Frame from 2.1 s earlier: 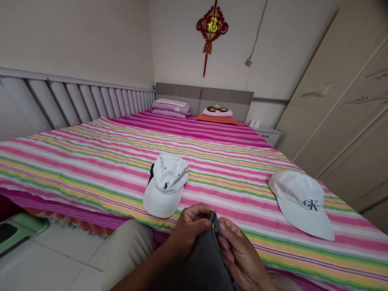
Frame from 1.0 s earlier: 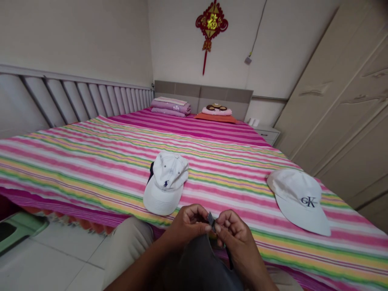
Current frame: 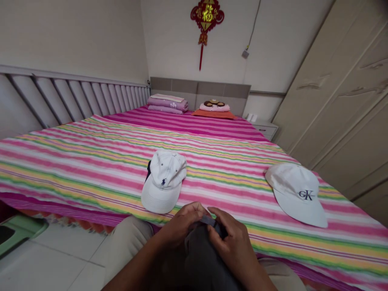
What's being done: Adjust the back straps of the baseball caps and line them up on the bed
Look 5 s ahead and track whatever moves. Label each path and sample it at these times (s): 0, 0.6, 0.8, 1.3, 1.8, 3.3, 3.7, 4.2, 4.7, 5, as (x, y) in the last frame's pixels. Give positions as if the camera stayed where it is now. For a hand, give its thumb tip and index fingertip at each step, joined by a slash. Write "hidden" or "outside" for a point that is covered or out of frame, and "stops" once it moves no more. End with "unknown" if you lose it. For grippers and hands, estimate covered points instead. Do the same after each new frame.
left hand: (204, 213)/(202, 218) (208, 223)/(205, 225) (207, 220)/(206, 220) (207, 219)/(204, 220) (206, 222)/(201, 221) (211, 228)/(208, 229) (209, 228)/(207, 228) (205, 218)/(203, 220) stops
right hand: (210, 226)/(206, 218) (212, 215)/(217, 222) (214, 210)/(217, 217) (219, 205)/(218, 211) (210, 209)/(213, 214) (213, 226)/(215, 226) (211, 222)/(217, 221) (215, 220)/(218, 220) (212, 225)/(206, 224) (214, 242)/(207, 240)

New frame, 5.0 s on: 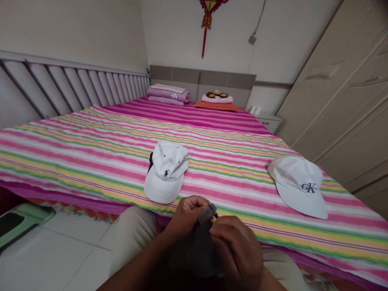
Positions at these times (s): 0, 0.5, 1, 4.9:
left hand: (211, 208)/(208, 211) (205, 209)/(205, 210) (202, 215)/(197, 219) unknown
right hand: (219, 231)/(212, 229) (210, 215)/(209, 193) (211, 218)/(209, 212) unknown

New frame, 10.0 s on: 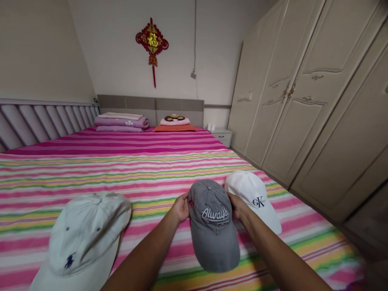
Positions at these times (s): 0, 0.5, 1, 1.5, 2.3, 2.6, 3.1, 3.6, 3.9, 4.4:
left hand: (193, 193)/(198, 194) (190, 184)/(190, 187) (209, 192)/(209, 192) (210, 186)/(210, 187) (208, 191)/(207, 187) (208, 192)/(207, 188) (208, 189)/(207, 188) (206, 191)/(210, 191) (206, 190)/(206, 191) (203, 182)/(205, 183)

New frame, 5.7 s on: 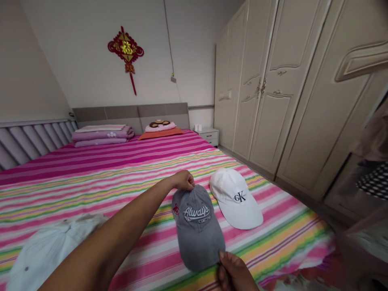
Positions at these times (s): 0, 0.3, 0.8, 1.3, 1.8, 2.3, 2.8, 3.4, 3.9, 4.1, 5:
gray Always baseball cap: (198, 225) (202, 210) stops
white Polo baseball cap: (47, 251) (47, 251) (47, 251) (47, 251) (47, 251) outside outside outside outside outside outside
left hand: (190, 188)/(193, 189) (194, 179)/(197, 178) (197, 181)/(200, 176) (144, 266)/(150, 258) outside outside outside outside outside outside outside
right hand: (220, 248)/(221, 269) (220, 230)/(222, 248) (220, 231)/(222, 243) (209, 249)/(216, 265) outside outside outside/(77, 287) outside outside outside outside

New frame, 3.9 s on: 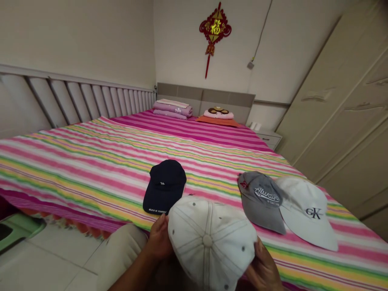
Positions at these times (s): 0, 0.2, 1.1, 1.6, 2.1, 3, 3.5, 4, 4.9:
white Polo baseball cap: (211, 241) (205, 239) (209, 262) (208, 275) (216, 279) (210, 278) (207, 280) (201, 260) (201, 260)
left hand: (171, 216)/(178, 222) (179, 213)/(183, 212) (195, 221)/(200, 219) (216, 229)/(211, 225) (229, 236)/(223, 222) (214, 229)/(214, 221) (206, 230)/(206, 219) (204, 230)/(207, 218) (207, 224)/(204, 209)
right hand: (254, 243)/(245, 234) (236, 238)/(228, 227) (268, 257)/(250, 250) (277, 251)/(267, 253) (227, 232)/(234, 240) (231, 219)/(232, 234) (221, 226)/(219, 228) (212, 221)/(219, 235) (213, 218)/(215, 228)

